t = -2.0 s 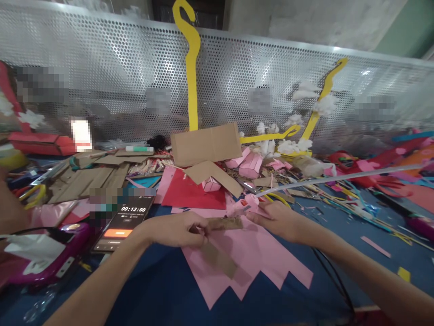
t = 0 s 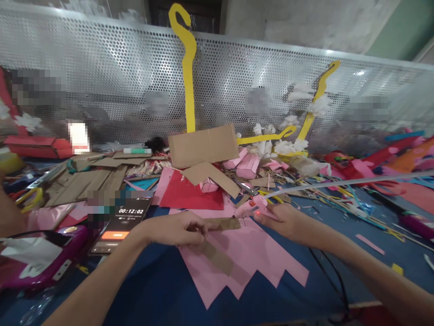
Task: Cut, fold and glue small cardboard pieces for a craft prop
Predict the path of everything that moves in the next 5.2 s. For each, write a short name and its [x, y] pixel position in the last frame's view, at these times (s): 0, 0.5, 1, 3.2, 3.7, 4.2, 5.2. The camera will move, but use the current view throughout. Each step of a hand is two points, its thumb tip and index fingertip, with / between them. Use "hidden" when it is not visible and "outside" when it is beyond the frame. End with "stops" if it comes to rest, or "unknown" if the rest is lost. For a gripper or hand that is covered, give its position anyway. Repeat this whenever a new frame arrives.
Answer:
pink hot glue gun: [256, 206] [260, 206] [262, 206] [346, 204] stops
small brown cardboard strip: [216, 256] [216, 257] [215, 256] hidden hidden hidden [200, 189]
right hand: [256, 214]/[272, 225] [260, 215]/[270, 224] [261, 215]/[271, 225] [341, 211]/[344, 212] [354, 220]/[359, 216] [278, 258]/[270, 248] [242, 234]/[228, 213]

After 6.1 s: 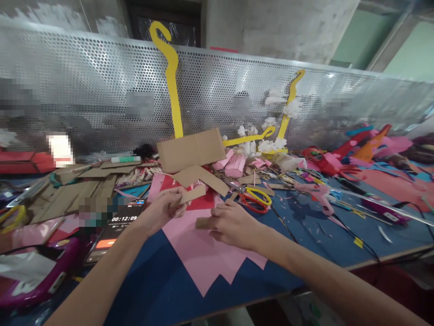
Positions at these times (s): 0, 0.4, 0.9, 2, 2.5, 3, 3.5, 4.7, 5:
small brown cardboard strip: [193, 194] [194, 195] [205, 198] [216, 210] [216, 212] [217, 212] [217, 212] [220, 199] [222, 199]
small brown cardboard strip: [207, 223] [204, 223] [215, 221] [217, 221] [217, 221] [217, 221] [218, 221] [214, 206] [214, 204]
left hand: [185, 196]/[181, 203] [184, 198]/[177, 204] [195, 200]/[193, 207] [202, 209]/[208, 213] [202, 210]/[205, 215] [202, 212]/[204, 214] [202, 211]/[204, 214] [212, 202]/[213, 216] [219, 206]/[219, 220]
right hand: [213, 232]/[205, 228] [213, 225]/[207, 229] [232, 222]/[232, 222] [234, 204]/[228, 208] [234, 207]/[227, 210] [234, 207]/[227, 210] [233, 208]/[226, 210] [228, 205]/[232, 211] [229, 205]/[233, 212]

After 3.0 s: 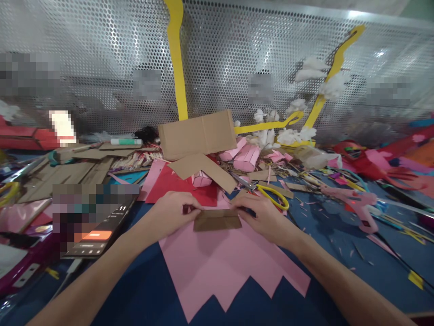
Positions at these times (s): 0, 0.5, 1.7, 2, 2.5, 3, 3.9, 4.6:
small brown cardboard strip: [218, 213] [219, 213] [223, 199] [225, 199] [224, 199] [223, 200] [227, 210] [227, 211]
small brown cardboard strip: [217, 224] [218, 224] [214, 208] [215, 204] [214, 204] [214, 205] [217, 216] [217, 216]
left hand: [200, 210]/[202, 213] [200, 210]/[203, 213] [212, 202]/[211, 219] [221, 209]/[218, 226] [220, 209]/[218, 226] [220, 211]/[217, 228] [218, 211]/[208, 228] [220, 214]/[211, 230]
right hand: [240, 209]/[231, 211] [238, 210]/[230, 212] [233, 207]/[236, 216] [233, 208]/[238, 217] [233, 209]/[238, 217] [232, 211]/[237, 219] [231, 212]/[238, 224] [230, 213]/[236, 224]

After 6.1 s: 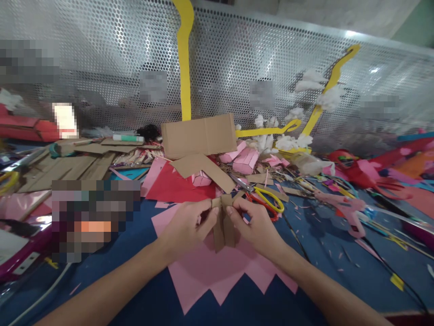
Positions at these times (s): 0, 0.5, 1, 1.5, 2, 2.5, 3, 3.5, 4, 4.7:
small brown cardboard strip: [229, 220] [229, 218] [228, 198] [235, 204] [233, 204] [233, 205] [232, 205] [232, 205] [234, 205] [227, 233]
small brown cardboard strip: [218, 225] [218, 223] [214, 196] [226, 199] [225, 199] [225, 200] [224, 200] [224, 200] [224, 198] [213, 230]
left hand: [218, 208]/[209, 224] [218, 209]/[210, 224] [209, 201]/[219, 192] [211, 205]/[221, 194] [219, 204]/[208, 218] [219, 205]/[208, 219] [220, 207]/[209, 217] [221, 210]/[214, 218] [217, 198]/[211, 208] [219, 202]/[204, 221]
right hand: [229, 208]/[240, 221] [230, 208]/[239, 219] [240, 199]/[236, 219] [239, 202]/[245, 220] [235, 205]/[241, 221] [236, 207]/[241, 221] [234, 207]/[239, 221] [231, 209]/[239, 223] [229, 213]/[231, 221] [240, 218]/[229, 219]

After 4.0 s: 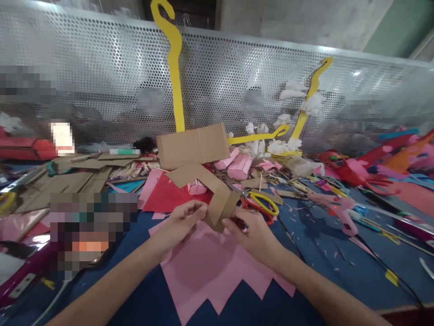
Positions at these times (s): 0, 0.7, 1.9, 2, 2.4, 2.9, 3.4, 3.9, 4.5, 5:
small brown cardboard strip: [228, 211] [221, 239] [221, 233] [222, 231] [220, 221] [220, 221] [220, 220] [223, 210] stops
small brown cardboard strip: [218, 206] [208, 238] [210, 237] [212, 234] [209, 221] [210, 223] [210, 222] [213, 208] stops
left hand: [211, 205]/[206, 216] [212, 209]/[199, 229] [212, 218]/[200, 233] [213, 218]/[203, 233] [210, 220]/[203, 236] [210, 222]/[203, 237] [212, 221]/[203, 237] [213, 222]/[207, 238] stops
right hand: [224, 219]/[226, 228] [234, 224]/[223, 226] [225, 220]/[237, 231] [226, 218]/[237, 229] [223, 225]/[235, 237] [224, 229]/[236, 238] [223, 228]/[234, 237] [225, 218]/[235, 230] [222, 224]/[234, 234] [222, 225]/[235, 234]

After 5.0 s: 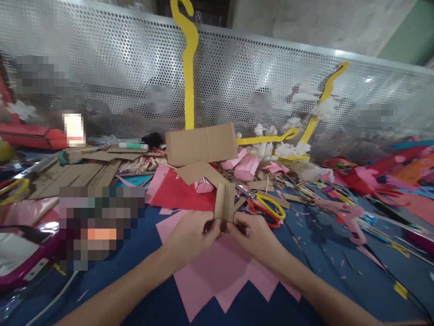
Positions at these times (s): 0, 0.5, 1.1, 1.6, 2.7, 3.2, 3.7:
small brown cardboard strip: [229, 207] [228, 207] [228, 207] [227, 208] [229, 208] [253, 187] [263, 182]
small brown cardboard strip: [219, 206] [219, 206] [219, 206] [217, 208] [218, 208] [244, 185] [253, 179]
left hand: [219, 221]/[217, 236] [221, 222]/[219, 236] [222, 222]/[218, 238] [218, 212]/[211, 227] [220, 213]/[211, 228] [197, 213]/[181, 215] [177, 222]/[173, 215]
right hand: [230, 224]/[243, 234] [230, 224]/[242, 235] [230, 225]/[241, 235] [230, 226]/[239, 236] [230, 226]/[239, 236] [249, 202]/[258, 216] [256, 196]/[261, 210]

